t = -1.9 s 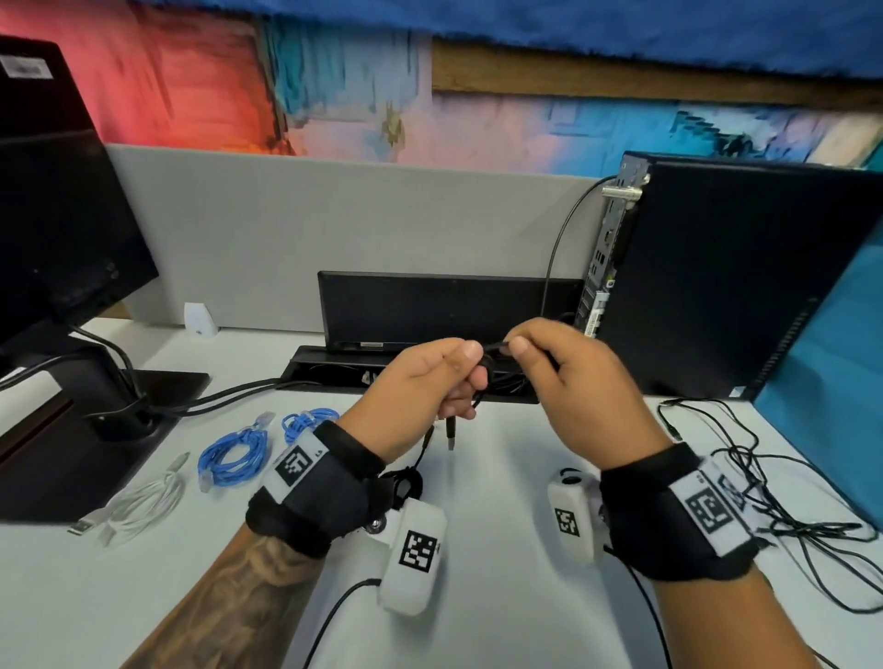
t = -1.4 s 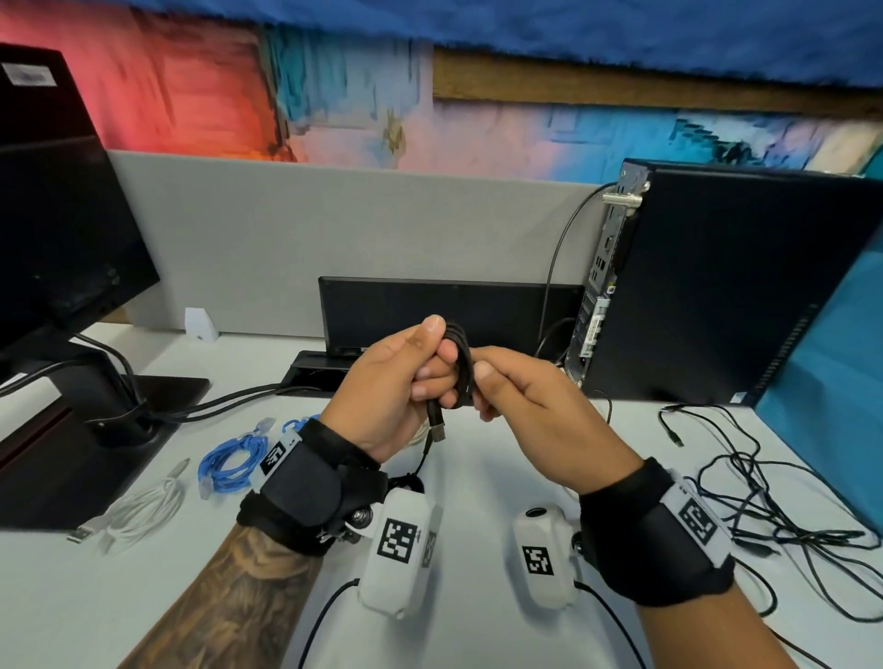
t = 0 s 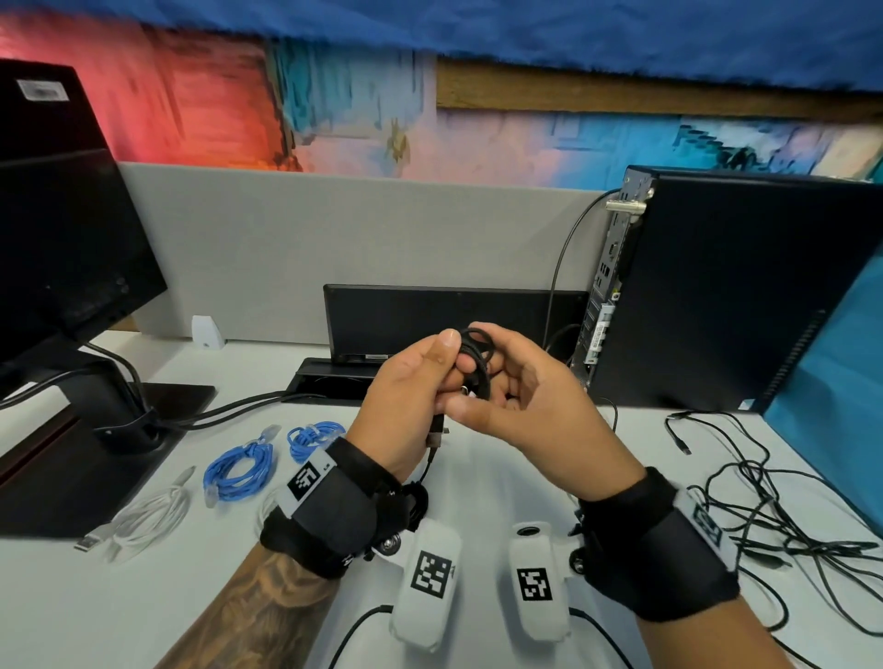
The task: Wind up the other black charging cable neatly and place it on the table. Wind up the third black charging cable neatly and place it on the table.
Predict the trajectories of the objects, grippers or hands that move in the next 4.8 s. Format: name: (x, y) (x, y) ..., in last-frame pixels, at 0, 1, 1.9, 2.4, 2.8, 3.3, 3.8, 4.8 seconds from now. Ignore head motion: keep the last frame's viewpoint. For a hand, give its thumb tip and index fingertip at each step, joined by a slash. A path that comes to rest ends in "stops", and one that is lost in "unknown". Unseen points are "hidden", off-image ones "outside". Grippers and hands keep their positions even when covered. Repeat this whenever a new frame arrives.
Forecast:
short black USB cable: (475, 364) (483, 407) (520, 405) (544, 403) (510, 373) (486, 378) (486, 394) (500, 423)
left hand: (452, 329)/(471, 370) (487, 368)/(496, 381) (512, 392)/(515, 397) (528, 383)/(541, 393) (488, 352)/(509, 352) (473, 359)/(485, 347) (479, 377)/(481, 364) (495, 398)/(499, 398)
right hand: (449, 400)/(462, 334) (493, 350)/(488, 355) (526, 349)/(522, 368) (570, 303)/(555, 333) (549, 331)/(541, 327) (474, 386)/(490, 346) (505, 362)/(500, 367) (540, 396)/(539, 404)

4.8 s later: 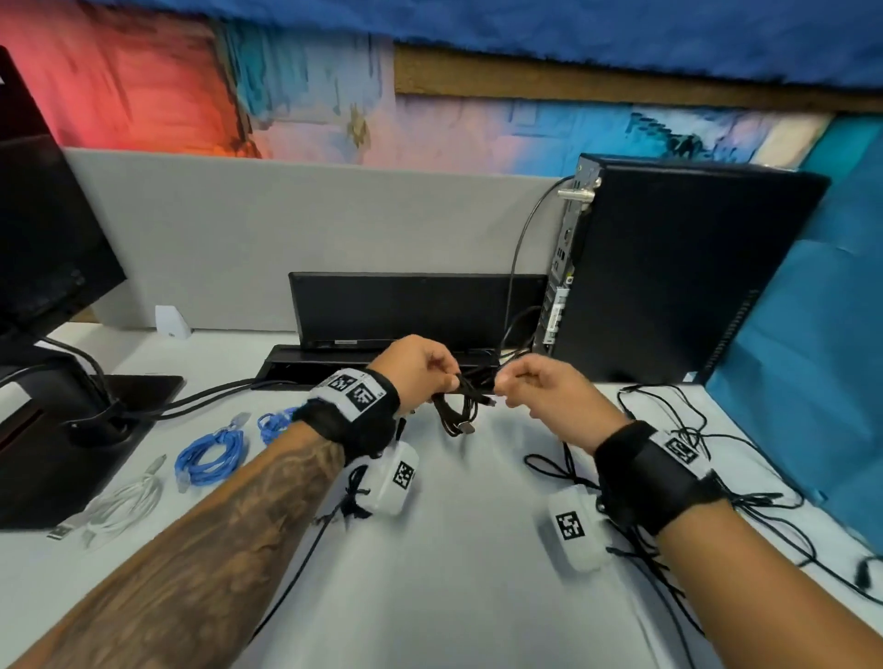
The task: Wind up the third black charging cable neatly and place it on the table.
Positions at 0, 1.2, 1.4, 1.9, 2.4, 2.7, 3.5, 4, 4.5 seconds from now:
short black USB cable: (459, 403) hidden hidden hidden (448, 444) stops
long black USB cable: (724, 476) (582, 336) (520, 315) (480, 346) (484, 365) (527, 491) (561, 557) (545, 435) (541, 593)
tangled black cable: (752, 503) (666, 446) (650, 436) (660, 446) (676, 443) (697, 456) (714, 499) (726, 531) (726, 531)
left hand: (456, 379)/(459, 379) (594, 357)/(605, 367) (553, 298)/(574, 310) (558, 379)/(575, 363) (492, 409)/(519, 405) (451, 407)/(488, 399) (469, 374)/(491, 352) (334, 339)/(342, 386) (384, 334)/(410, 367)
right hand: (496, 377)/(495, 384) (591, 289)/(577, 264) (591, 314)/(566, 300) (609, 279)/(574, 298) (655, 273)/(615, 310) (632, 327)/(667, 374) (472, 401)/(470, 411) (565, 402)/(542, 398) (590, 432)/(558, 406)

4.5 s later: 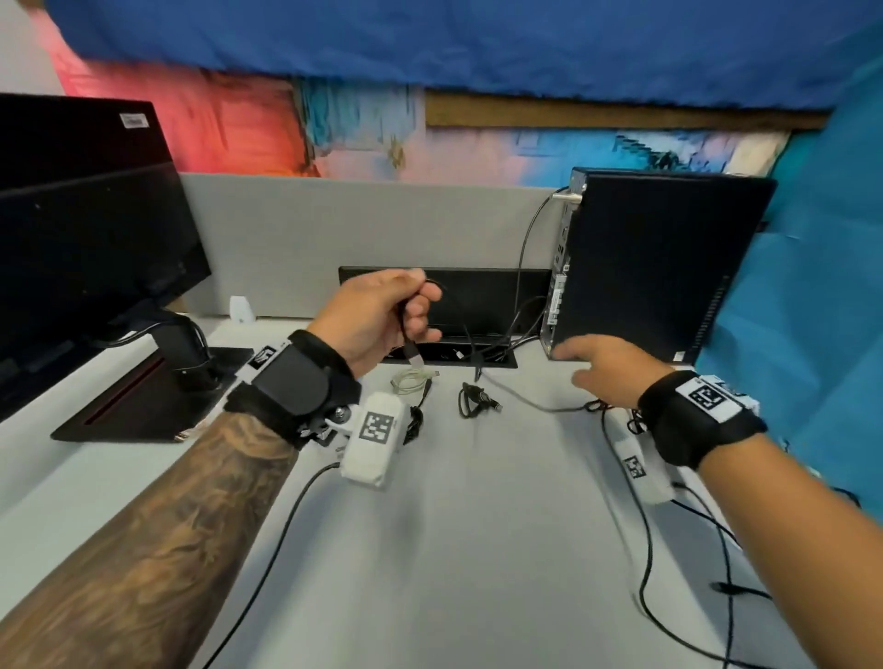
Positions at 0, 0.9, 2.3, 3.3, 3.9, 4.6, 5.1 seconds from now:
long black USB cable: (517, 393) (459, 411) (460, 314) (423, 274) (415, 268) (493, 294) (377, 261)
left hand: (422, 276)/(440, 297) (440, 275)/(459, 276) (444, 285)/(459, 280) (410, 244)/(426, 236) (398, 245)/(391, 264) (476, 289)/(478, 326) (343, 235)/(353, 224)
right hand: (578, 375)/(554, 359) (459, 363)/(444, 375) (466, 317)/(461, 326) (447, 334)/(450, 350) (510, 287)/(514, 296) (488, 299)/(483, 305) (476, 319)/(469, 340)

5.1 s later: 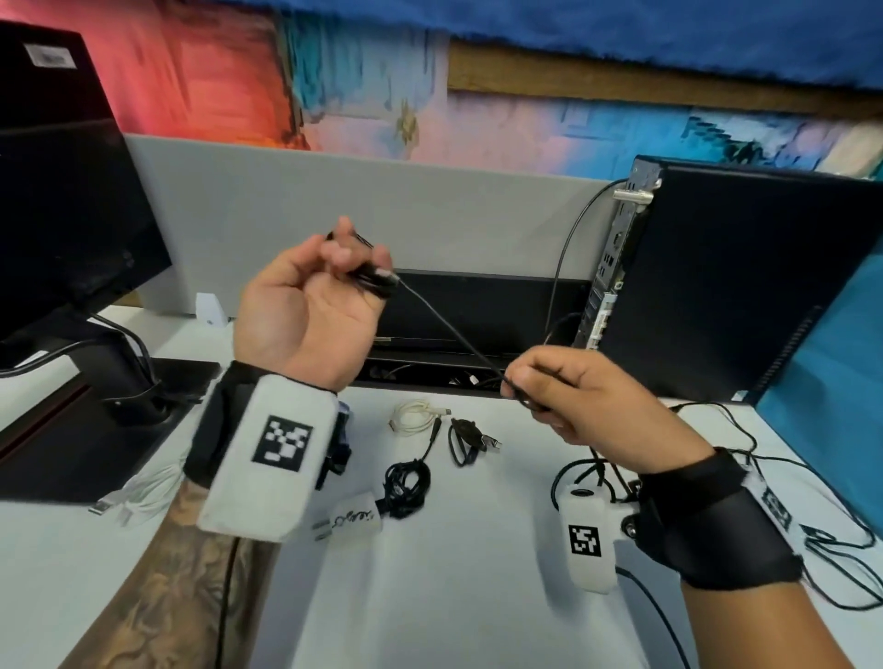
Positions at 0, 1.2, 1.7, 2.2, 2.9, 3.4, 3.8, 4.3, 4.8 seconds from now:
long black USB cable: (379, 281) (432, 295) (454, 333) (446, 326) (527, 364) (399, 310) (431, 310) (493, 330) (415, 300)
left hand: (331, 239)/(345, 226) (411, 253)/(413, 305) (448, 283)/(446, 332) (420, 276)/(452, 273) (517, 352)/(491, 403) (370, 246)/(362, 283) (436, 287)/(460, 294) (465, 297)/(488, 306) (415, 283)/(434, 291)
right hand: (517, 370)/(506, 401) (576, 415)/(569, 421) (575, 354)/(535, 297) (478, 370)/(452, 369) (522, 371)/(529, 370) (572, 324)/(581, 378) (474, 395)/(519, 436) (511, 347)/(488, 348) (504, 355)/(495, 390)

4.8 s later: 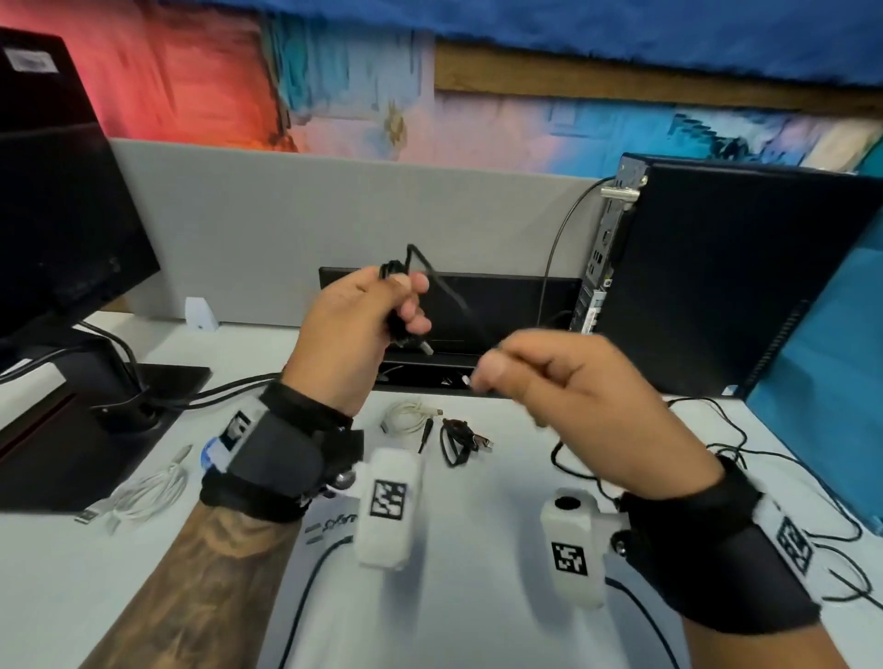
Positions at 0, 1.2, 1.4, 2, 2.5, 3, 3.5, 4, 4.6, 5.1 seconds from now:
long black USB cable: (400, 301) (534, 375) (435, 358) (450, 320) (463, 319) (461, 341) (481, 341) (491, 361) (468, 432) (482, 453)
left hand: (401, 283)/(421, 291) (519, 363)/(497, 415) (438, 307)/(411, 357) (450, 306)/(471, 308) (429, 278)/(466, 281) (456, 326)/(472, 340) (447, 280)/(472, 328) (481, 309)/(489, 336) (440, 391)/(457, 396) (451, 411)/(469, 418)
right hand: (487, 354)/(480, 389) (508, 377)/(516, 397) (568, 329)/(559, 339) (486, 392)/(493, 412) (499, 351)/(473, 338) (529, 342)/(517, 357) (503, 350)/(470, 330) (502, 355)/(483, 340) (545, 454)/(545, 459) (550, 421)/(541, 418)

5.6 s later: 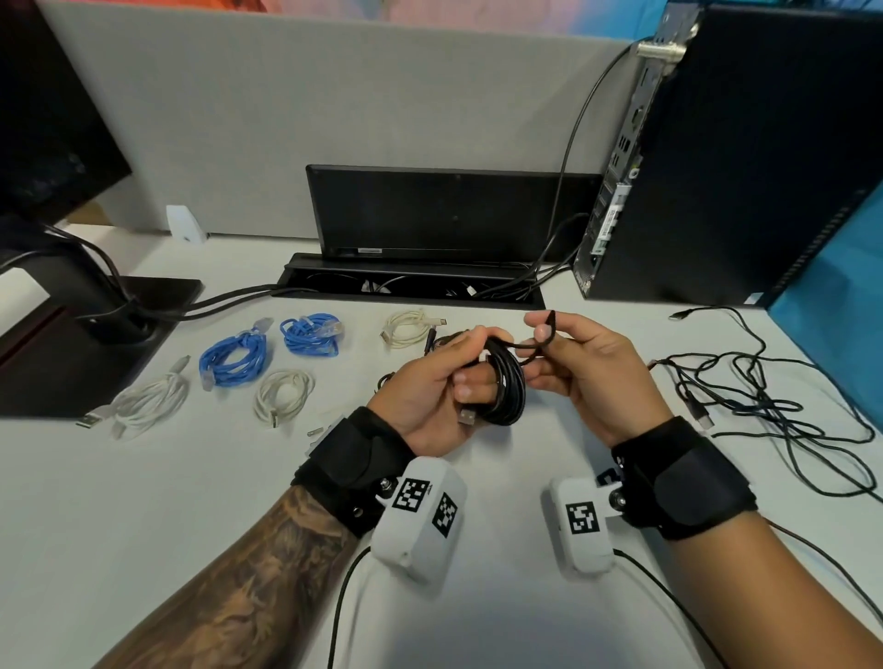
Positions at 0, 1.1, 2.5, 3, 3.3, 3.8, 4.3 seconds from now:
long black USB cable: (504, 382) (506, 362) (540, 432) (501, 372) (494, 372) (498, 365) (511, 370)
left hand: (485, 331)/(506, 337) (478, 320)/(497, 318) (560, 385)/(558, 413) (489, 323)/(495, 346) (487, 327)/(503, 348) (488, 325)/(513, 336) (501, 331)/(516, 346)
right hand: (541, 328)/(526, 319) (515, 345)/(515, 297) (704, 254)/(676, 277) (518, 353)/(509, 345) (526, 335)/(529, 315) (477, 376)/(493, 311) (533, 320)/(532, 325)

